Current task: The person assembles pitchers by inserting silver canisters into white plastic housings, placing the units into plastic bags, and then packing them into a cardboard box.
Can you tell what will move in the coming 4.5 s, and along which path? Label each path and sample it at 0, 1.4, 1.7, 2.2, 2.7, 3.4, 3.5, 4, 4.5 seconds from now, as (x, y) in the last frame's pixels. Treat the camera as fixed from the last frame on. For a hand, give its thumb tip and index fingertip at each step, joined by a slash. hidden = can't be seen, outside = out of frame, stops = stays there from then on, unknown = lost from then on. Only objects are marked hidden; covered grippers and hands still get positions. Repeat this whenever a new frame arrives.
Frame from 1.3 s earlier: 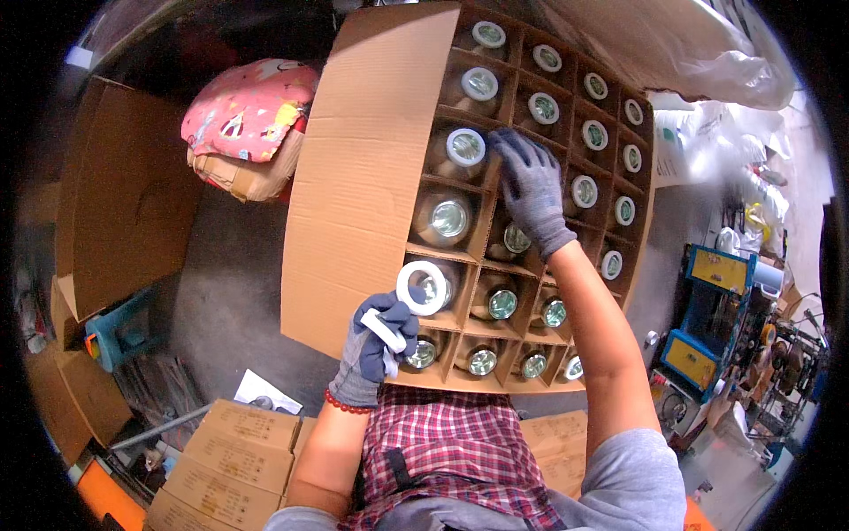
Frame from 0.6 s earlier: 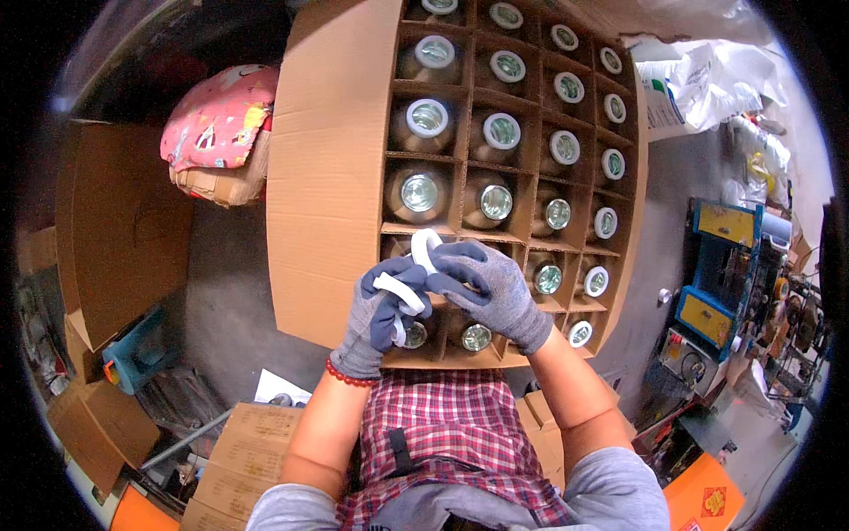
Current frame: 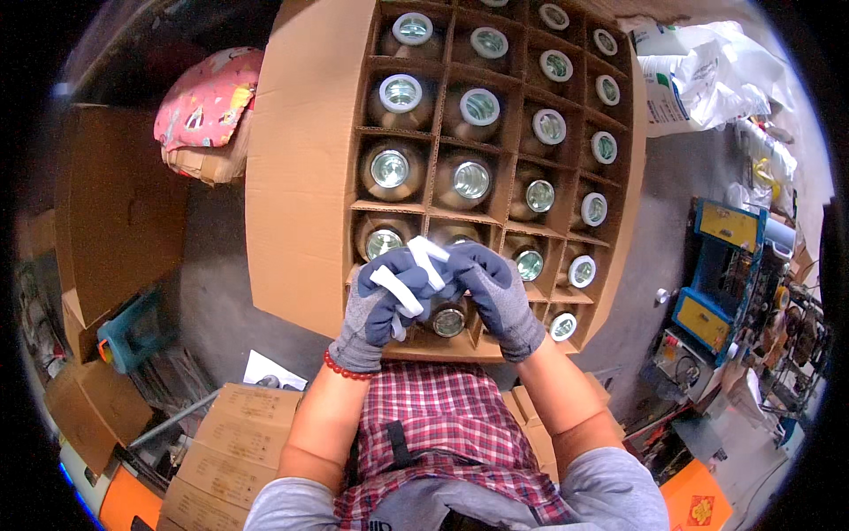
white plastic ring: (427, 262) (470, 180) stops
white plastic ring: hidden (450, 271) (461, 279) (468, 298) (481, 304) (472, 308) (471, 309) (541, 175) (521, 185)
white plastic ring: hidden hidden hidden hidden hidden hidden hidden (478, 310) (454, 303)
white plastic ring: (397, 289) (434, 305) (453, 312) (463, 333) (490, 351) (460, 334) (455, 339) (431, 335) (416, 327)
left hand: (419, 276)/(421, 273) (452, 294)/(458, 289) (464, 300)/(469, 303) (466, 332)/(473, 328) (493, 347)/(494, 329) (476, 328)/(479, 326) (474, 324)/(475, 323) (439, 315)/(441, 311) (416, 309)/(426, 307)
right hand: (454, 266)/(442, 261) (474, 310)/(468, 284) (485, 323)/(482, 295) (490, 341)/(487, 316) (504, 334)/(493, 312) (498, 349)/(491, 313) (501, 342)/(490, 314) (547, 215)/(556, 191) (539, 220)/(537, 194)

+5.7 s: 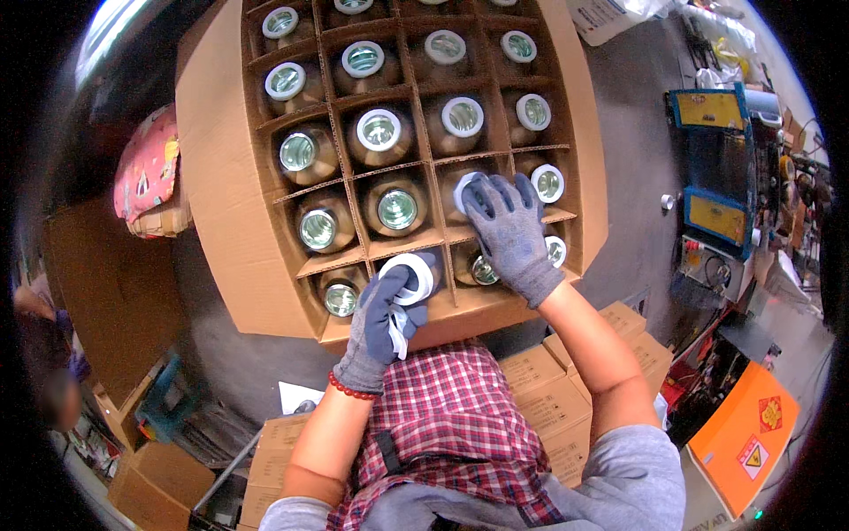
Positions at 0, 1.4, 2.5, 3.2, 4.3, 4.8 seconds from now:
white plastic ring: (471, 194) (489, 190) stops
white plastic ring: (406, 279) (394, 279) (443, 278) (517, 253) (491, 263) (491, 263)
white plastic ring: hidden hidden hidden (443, 300) (434, 306) (423, 281)
left hand: (397, 273)/(418, 262) (385, 274)/(404, 264) (433, 283)/(439, 274) (443, 308)/(448, 297) (433, 319)/(438, 297) (389, 310)/(396, 296)
right hand: (482, 227)/(473, 197) (511, 204)/(497, 198) (466, 295)/(465, 254) (519, 279)/(520, 262) (450, 349)/(441, 322) (440, 312)/(424, 293)

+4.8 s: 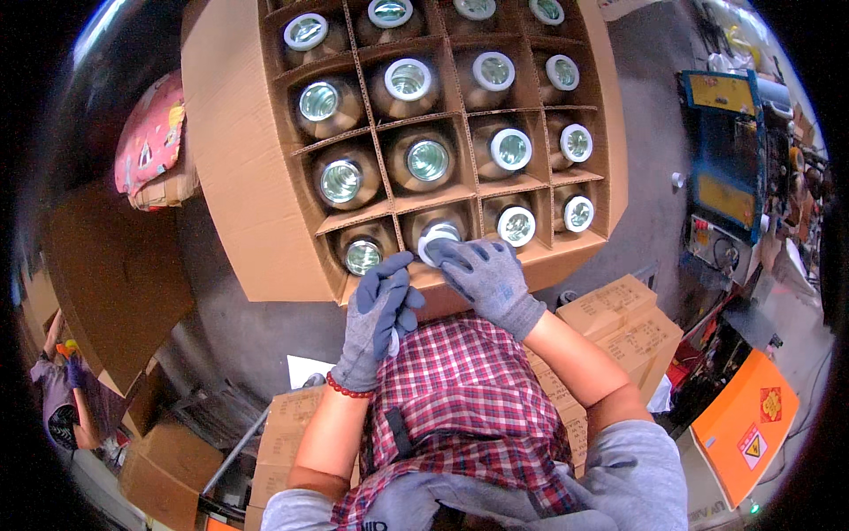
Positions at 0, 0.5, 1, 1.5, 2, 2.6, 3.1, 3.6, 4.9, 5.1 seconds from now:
white plastic ring: hidden hidden hidden hidden (364, 286) (380, 254) (420, 151) (428, 162) stops
white plastic ring: hidden hidden hidden hidden (364, 293) (363, 261) (328, 249) (323, 257) (424, 225) (422, 221)
left hand: (401, 276)/(408, 260) (430, 250)/(413, 224) (419, 242)/(406, 224) (422, 242)/(410, 222) (327, 223)/(366, 207) (335, 261)/(363, 219) (316, 259)/(332, 231) (305, 266)/(320, 238) (436, 221)/(428, 205) (429, 216)/(425, 199)
right hand: (455, 278)/(439, 257) (464, 267)/(446, 244) (455, 272)/(436, 248) (508, 257)/(508, 239) (453, 305)/(446, 259) (400, 290)/(400, 265) (438, 187)/(436, 163) (460, 180)/(451, 162) (447, 155)/(440, 132) (451, 151)/(442, 120)

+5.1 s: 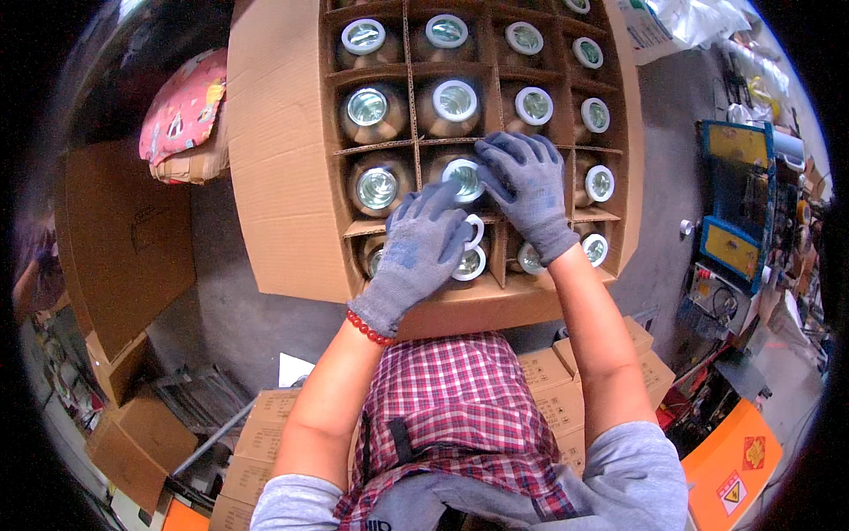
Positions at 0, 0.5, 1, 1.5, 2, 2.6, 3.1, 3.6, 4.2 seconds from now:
white plastic ring: (463, 181) (444, 196) stops
white plastic ring: (467, 232) (437, 217) (299, 103) (274, 131) (260, 187) (262, 194) (270, 217) stops
left hand: (463, 233)/(459, 216) (411, 216)/(429, 209) (344, 257)/(368, 231) (332, 330)/(351, 306) (368, 402)/(380, 383) (384, 455)/(388, 432) (420, 476)/(418, 458) (467, 495)/(452, 485) outside
right hand: (489, 175)/(486, 145) (463, 258)/(455, 225) (394, 117)/(388, 98) (388, 127)/(375, 114) (391, 138)/(366, 130) (367, 114)/(331, 107) (421, 82)/(381, 63) (352, 107)/(344, 95) (277, 250)/(261, 240)

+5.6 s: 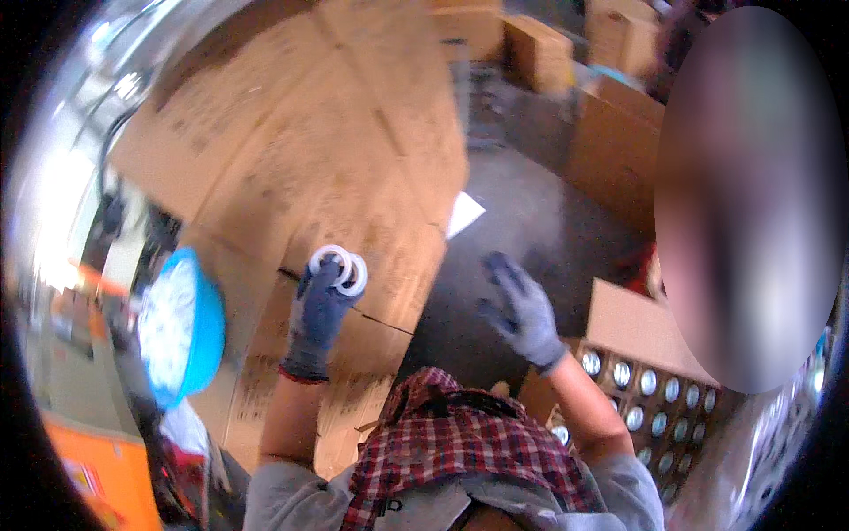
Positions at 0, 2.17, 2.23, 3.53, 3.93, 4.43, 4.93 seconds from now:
white plastic ring: (330, 264) (620, 376) (619, 376) (626, 375) stops
white plastic ring: (349, 275) (559, 287) (559, 287) (591, 367) (587, 368) (591, 367) (596, 366)
left hand: (329, 264)/(337, 261) (561, 285)/(554, 294) (561, 285)/(555, 294) (549, 309)/(549, 304) (539, 307)/(540, 306) (541, 297)/(540, 300) (517, 251)/(519, 252)
right hand: (492, 307)/(496, 265) (610, 382)/(613, 378) (610, 382)/(613, 377) (579, 372)/(592, 369) (577, 375)/(585, 369) (586, 369)/(590, 370) (563, 330)/(590, 327)

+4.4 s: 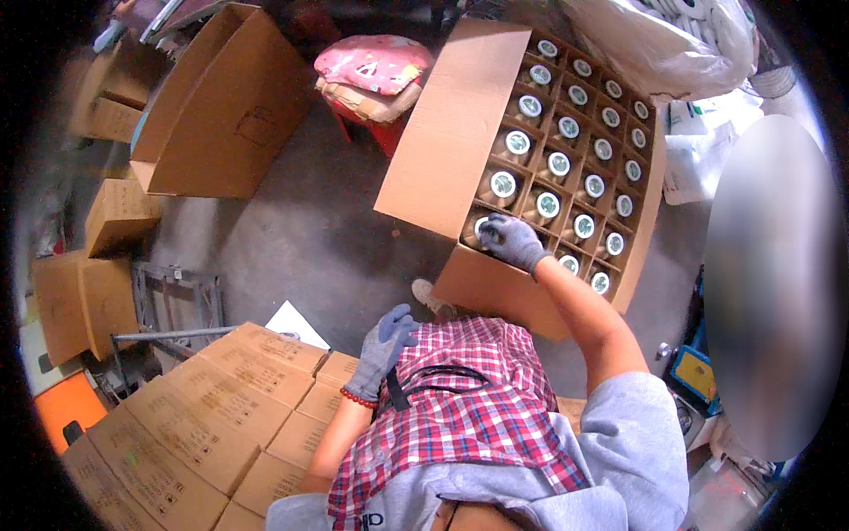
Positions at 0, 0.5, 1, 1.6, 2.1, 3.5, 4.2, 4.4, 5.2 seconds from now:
white plastic ring: (487, 230) (510, 227) stops
left hand: (406, 320)/(405, 308) (350, 347)/(347, 332) (311, 262)/(319, 254) (233, 148)/(239, 141) (213, 67)/(218, 74) (322, 26)/(309, 34) (333, 46)/(325, 56) (325, 48)/(315, 58) (329, 9)/(330, 1)
right hand: (489, 235)/(489, 226) (440, 271)/(437, 233) (445, 234)/(443, 229) (364, 87)/(384, 73) (365, 89)/(384, 73) (445, 58)/(444, 66) (436, 60)/(433, 68) (437, 65)/(436, 71) (467, 57)/(489, 47)

